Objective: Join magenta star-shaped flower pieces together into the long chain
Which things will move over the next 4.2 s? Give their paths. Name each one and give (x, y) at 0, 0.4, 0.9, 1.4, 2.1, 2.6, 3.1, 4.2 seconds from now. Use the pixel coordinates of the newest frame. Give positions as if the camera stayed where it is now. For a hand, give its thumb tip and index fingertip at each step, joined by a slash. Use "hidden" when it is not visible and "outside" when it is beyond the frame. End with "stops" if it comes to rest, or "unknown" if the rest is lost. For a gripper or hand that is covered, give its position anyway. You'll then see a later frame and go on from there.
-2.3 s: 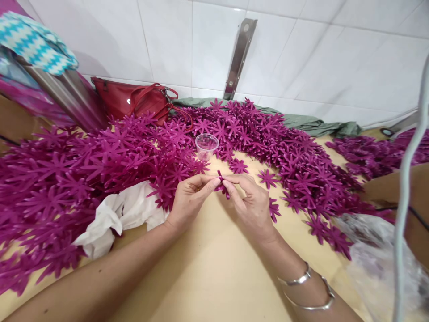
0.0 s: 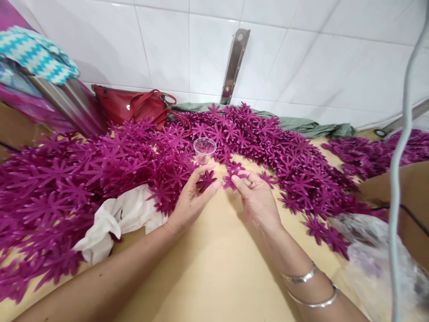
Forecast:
magenta star-shaped flower piece: (231, 178) (224, 187) (229, 186) (220, 186) (230, 177) (208, 192) (216, 199) (222, 188)
magenta star-shaped flower piece: (206, 180) (210, 185) (214, 181) (210, 186) (198, 176) (196, 176) (200, 179) hidden
left hand: (220, 182)/(215, 166) (223, 186)/(220, 184) (215, 179)/(210, 185) (220, 183)/(212, 188) (198, 168)/(194, 176) (184, 170)/(186, 165) (199, 177)/(191, 166) (224, 186)/(218, 186)
right hand: (230, 175)/(233, 174) (221, 181)/(227, 191) (241, 170)/(231, 178) (221, 182)/(221, 189) (229, 177)/(228, 184) (211, 191)/(207, 178) (229, 177)/(224, 174) (226, 180)/(225, 182)

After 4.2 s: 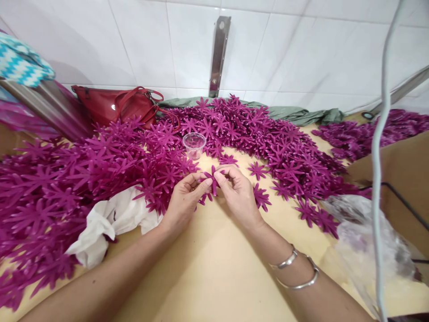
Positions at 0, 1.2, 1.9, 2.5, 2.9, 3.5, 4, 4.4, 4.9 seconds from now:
magenta star-shaped flower piece: (212, 181) (228, 166) (217, 173) (223, 169) (224, 167) (226, 165) (226, 170) (219, 173) (198, 179)
magenta star-shaped flower piece: hidden (201, 172) (204, 175) (202, 173) (204, 175) (203, 175) (202, 175) (194, 178) hidden
left hand: (214, 178)/(210, 179) (198, 170)/(193, 164) (210, 177)/(210, 171) (200, 170)/(197, 176) (209, 175)/(204, 169) (205, 171)/(199, 178) (203, 172)/(193, 176) (164, 164)/(158, 144) (191, 184)/(180, 166)
right hand: (216, 173)/(216, 175) (245, 153)/(231, 158) (213, 172)/(215, 175) (224, 164)/(223, 169) (222, 167)/(225, 169) (223, 164)/(227, 168) (223, 163)/(227, 179) (213, 173)/(209, 169) (202, 181)/(202, 190)

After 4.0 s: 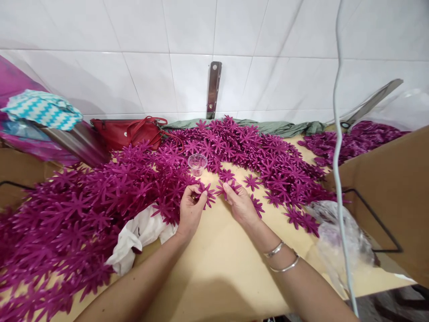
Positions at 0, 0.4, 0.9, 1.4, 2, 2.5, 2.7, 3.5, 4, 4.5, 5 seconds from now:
magenta star-shaped flower piece: (226, 189) (221, 192) (204, 197) (203, 197) (204, 199) (205, 204) (205, 206) (210, 206) (209, 202) (226, 193) (228, 195)
left hand: (207, 190)/(199, 193) (178, 189)/(172, 173) (200, 202)/(189, 187) (202, 207)/(193, 196) (201, 207)/(197, 198) (203, 208)/(200, 202) (204, 209)/(201, 203) (201, 208)/(201, 211) (199, 206)/(196, 208) (193, 203)/(190, 207) (192, 204)/(192, 200)
right hand: (223, 183)/(227, 195) (216, 192)/(212, 187) (207, 198)/(207, 205) (207, 202)/(206, 199) (207, 206)/(206, 200) (208, 205)/(203, 203) (210, 205)/(204, 206) (216, 197)/(216, 204) (202, 212)/(209, 192) (228, 190)/(231, 192) (224, 191)/(223, 191)

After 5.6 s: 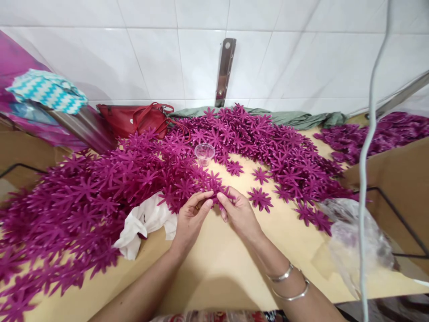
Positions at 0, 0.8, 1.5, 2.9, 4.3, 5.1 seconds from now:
magenta star-shaped flower piece: (218, 197) (213, 191) (225, 190) (223, 196) (211, 189) (229, 202)
left hand: (211, 200)/(212, 193) (207, 197)/(205, 198) (194, 192)/(192, 195) (199, 193)/(196, 195) (198, 192)/(195, 193) (214, 205)/(219, 199)
right hand: (217, 192)/(217, 199) (217, 193)/(223, 210) (231, 184)/(235, 188) (221, 189)/(225, 197) (210, 204)/(217, 191) (234, 184)/(238, 179)

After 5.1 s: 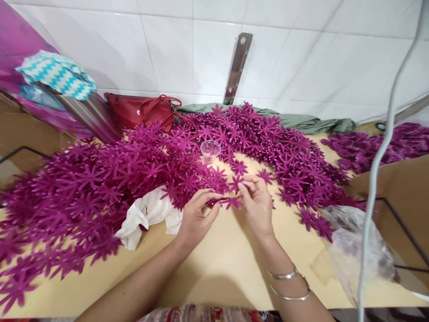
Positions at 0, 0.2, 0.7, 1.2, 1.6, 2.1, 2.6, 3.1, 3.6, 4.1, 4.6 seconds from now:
magenta star-shaped flower piece: (233, 201) (229, 203) (219, 196) (222, 196) (228, 203) (228, 203) (228, 203) (228, 203) (231, 205) (215, 191) (218, 187)
left hand: (218, 202)/(223, 197) (216, 204)/(222, 192) (214, 198)/(215, 196) (217, 199)/(216, 201) (205, 193)/(204, 188) (192, 192)/(198, 180) (195, 190)/(201, 184) (198, 186)/(192, 178) (203, 189)/(195, 178) (206, 191)/(211, 185) (211, 194)/(212, 184)
right hand: (239, 183)/(244, 179) (242, 182)/(250, 172) (218, 196)/(219, 197) (225, 190)/(225, 204) (227, 188)/(226, 179) (209, 163)/(206, 155) (193, 154)/(203, 159) (215, 158)/(211, 161) (233, 202)/(230, 205) (218, 187)/(222, 179) (218, 184)/(220, 194)

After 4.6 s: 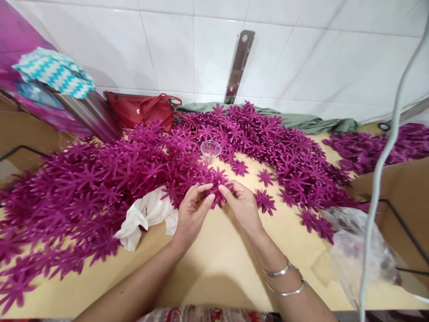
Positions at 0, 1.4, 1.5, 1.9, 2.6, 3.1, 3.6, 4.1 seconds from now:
magenta star-shaped flower piece: (219, 188) (212, 184) (217, 188) (211, 189) (230, 183) (231, 180) (229, 184) (217, 196)
left hand: (212, 195)/(212, 185) (206, 191)/(198, 180) (204, 189)/(195, 179) (212, 193)/(205, 186) (213, 194)/(207, 187) (208, 190)/(205, 194) (204, 189)/(203, 187) (212, 192)/(213, 193)
right hand: (219, 185)/(221, 194) (218, 188)/(222, 176) (226, 183)/(227, 176) (214, 191)/(216, 178) (236, 179)/(234, 186) (228, 181)/(233, 177) (231, 178)/(231, 182) (213, 191)/(216, 193)

